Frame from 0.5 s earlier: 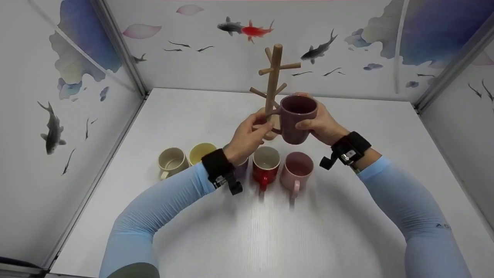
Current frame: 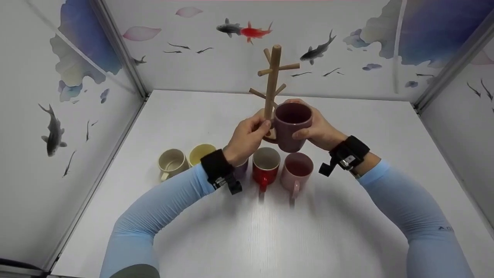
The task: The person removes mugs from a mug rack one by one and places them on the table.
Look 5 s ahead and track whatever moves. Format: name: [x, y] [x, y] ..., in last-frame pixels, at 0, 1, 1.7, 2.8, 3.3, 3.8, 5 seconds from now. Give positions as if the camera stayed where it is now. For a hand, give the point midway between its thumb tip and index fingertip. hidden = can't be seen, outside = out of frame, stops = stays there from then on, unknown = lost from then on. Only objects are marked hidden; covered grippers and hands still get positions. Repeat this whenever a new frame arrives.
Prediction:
dark purple mug: [293, 126] [292, 133] [285, 130] [299, 138] [314, 137] [330, 141] [340, 158]
left hand: [276, 127] [274, 137] [271, 136] [288, 146] [309, 155] [327, 166] [352, 187]
right hand: [290, 122] [289, 130] [295, 128] [333, 125] [336, 129] [339, 129] [342, 131]

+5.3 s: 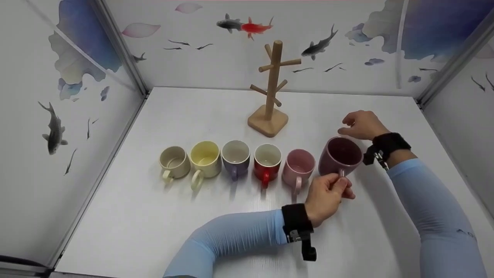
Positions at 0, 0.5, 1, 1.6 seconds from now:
dark purple mug: [340, 158] [338, 161] [335, 166] [332, 164]
left hand: [351, 184] [350, 188] [346, 193] [342, 190]

